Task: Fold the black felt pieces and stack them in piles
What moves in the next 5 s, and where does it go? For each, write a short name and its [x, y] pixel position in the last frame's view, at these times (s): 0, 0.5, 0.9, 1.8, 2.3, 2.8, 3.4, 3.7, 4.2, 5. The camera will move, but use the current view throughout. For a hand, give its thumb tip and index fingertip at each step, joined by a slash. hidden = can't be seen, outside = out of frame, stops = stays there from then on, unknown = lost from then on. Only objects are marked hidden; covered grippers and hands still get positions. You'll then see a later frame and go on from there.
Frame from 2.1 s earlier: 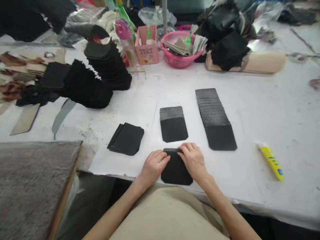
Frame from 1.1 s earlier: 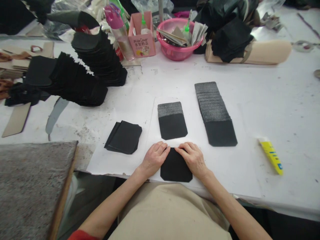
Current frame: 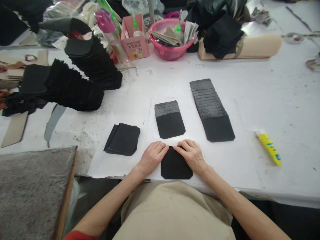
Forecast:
left hand: [166, 151]/[169, 147] [164, 152]/[168, 148] [165, 153]/[172, 147] [167, 153]/[177, 147] [171, 153]/[179, 147] [175, 154]/[182, 148] [175, 154]/[183, 148] [176, 154]/[185, 148] [177, 155]/[182, 149] [164, 155]/[165, 152]
right hand: [178, 150]/[173, 147] [180, 150]/[175, 148] [182, 149]/[178, 147] [187, 149]/[181, 147] [188, 149]/[184, 148] [190, 148]/[187, 148] [191, 148]/[188, 148] [196, 150]/[188, 147] [187, 152]/[183, 147] [193, 153]/[190, 147]

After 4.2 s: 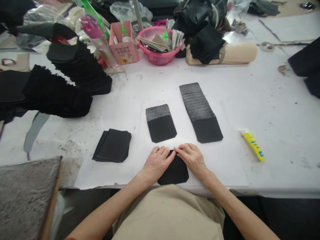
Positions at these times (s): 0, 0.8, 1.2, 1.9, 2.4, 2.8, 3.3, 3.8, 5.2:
black felt piece: [174, 168] [171, 167] [170, 167] [166, 166] [158, 159] [154, 156] [120, 144] [115, 145] [109, 146]
left hand: [169, 158]/[174, 151] [155, 158]/[157, 156] [156, 158]/[153, 157] [158, 154]/[157, 155] [146, 153]/[146, 152] [142, 156]/[144, 151] [104, 154]/[104, 146] [93, 154]/[94, 147] [163, 138]/[159, 135]
right hand: [178, 154]/[174, 150] [185, 154]/[181, 149] [173, 152]/[173, 150] [173, 149]/[174, 151] [175, 142]/[174, 141] [169, 139]/[167, 137] [164, 141]/[163, 139] [164, 139]/[162, 135] [167, 134]/[169, 131]

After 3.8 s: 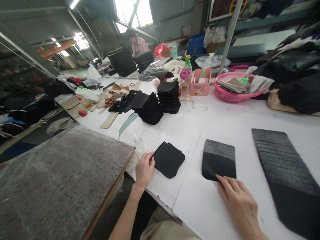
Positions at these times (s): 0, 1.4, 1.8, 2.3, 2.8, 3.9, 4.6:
black felt piece: [219, 166] [219, 168] [221, 186] [226, 218] [223, 223] stops
left hand: [152, 158]/[155, 153] [220, 182]/[215, 175] [216, 177]/[215, 165] [209, 185]/[209, 186] [210, 203]/[210, 205] [218, 199]/[218, 198] [219, 200]/[221, 199]
right hand: [221, 184]/[218, 176] [228, 179]/[227, 176] unknown

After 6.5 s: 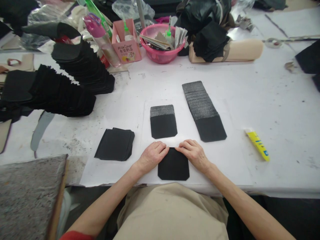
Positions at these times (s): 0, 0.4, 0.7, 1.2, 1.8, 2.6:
left hand: [165, 151]/[168, 149] [163, 152]/[166, 149] [162, 152]/[166, 149] [162, 153]/[165, 149] [162, 153]/[167, 149] [156, 156]/[164, 151]
right hand: [180, 151]/[176, 149] [180, 151]/[176, 149] [182, 151]/[178, 149] [185, 150]/[180, 149] [185, 150]/[180, 149] [188, 149]/[183, 149]

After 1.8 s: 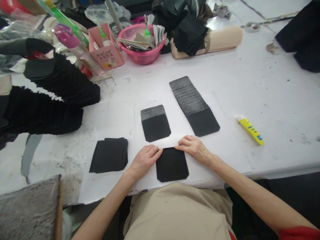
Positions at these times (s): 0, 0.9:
left hand: [158, 155]/[162, 151] [152, 159]/[159, 153]

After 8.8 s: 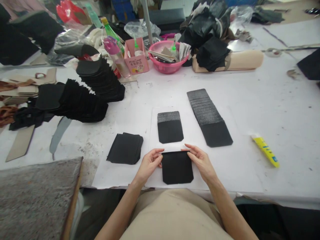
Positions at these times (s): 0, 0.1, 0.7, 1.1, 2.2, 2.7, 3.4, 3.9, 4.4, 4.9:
black felt piece: [178, 167] [177, 168] [177, 167] [177, 169] [129, 149] [124, 149] stops
black felt piece: [170, 131] [170, 131] [170, 131] [170, 131] [170, 131] [170, 129] [174, 125] [199, 127] [181, 166] [181, 167]
left hand: [165, 156]/[164, 150] [164, 156]/[164, 151] [164, 156]/[164, 151] [167, 159]/[167, 152] [112, 150]/[112, 146] [143, 146]/[145, 138] [159, 143]/[163, 139] [163, 143]/[167, 137] [171, 161]/[172, 160] [172, 154]/[174, 154]
right hand: [187, 152]/[185, 144] [187, 152]/[185, 144] [192, 147]/[187, 143] [186, 152]/[184, 146] [174, 141]/[171, 139] [178, 137]/[175, 137] [182, 132]/[182, 133] [202, 144]/[200, 142] [184, 174]/[184, 177] [184, 151]/[184, 151]

